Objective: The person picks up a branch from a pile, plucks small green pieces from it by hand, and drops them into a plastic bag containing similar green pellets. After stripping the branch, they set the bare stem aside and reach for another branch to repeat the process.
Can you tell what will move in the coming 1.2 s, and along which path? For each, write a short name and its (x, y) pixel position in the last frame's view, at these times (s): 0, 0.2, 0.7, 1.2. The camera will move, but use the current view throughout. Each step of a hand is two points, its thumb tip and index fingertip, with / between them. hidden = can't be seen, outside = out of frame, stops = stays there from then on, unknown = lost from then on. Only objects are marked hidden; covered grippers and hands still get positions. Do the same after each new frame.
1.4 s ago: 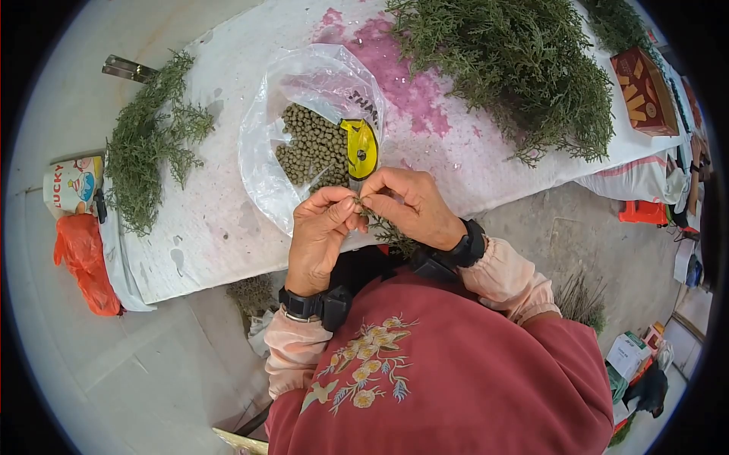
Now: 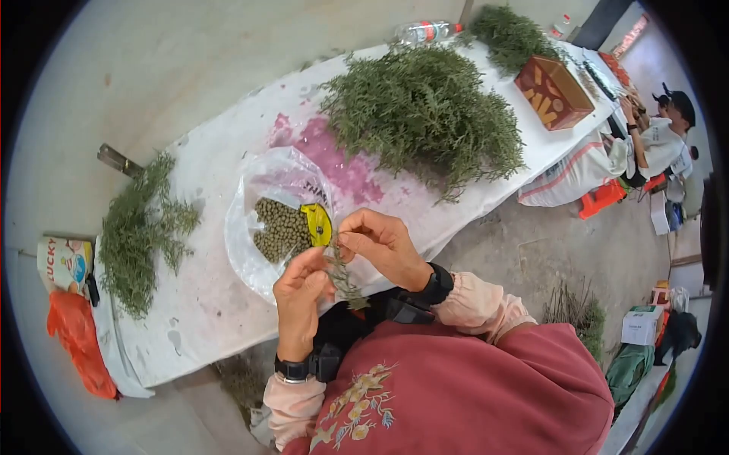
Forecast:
small green cypress sprig: (344, 278) (328, 271) hidden hidden
left hand: (323, 267)/(326, 257) (330, 278)/(332, 264) (104, 264)/(107, 246) (110, 268)/(119, 246)
right hand: (345, 241)/(340, 240) (338, 243)/(331, 240) (443, 120)/(446, 105) (435, 114)/(433, 109)

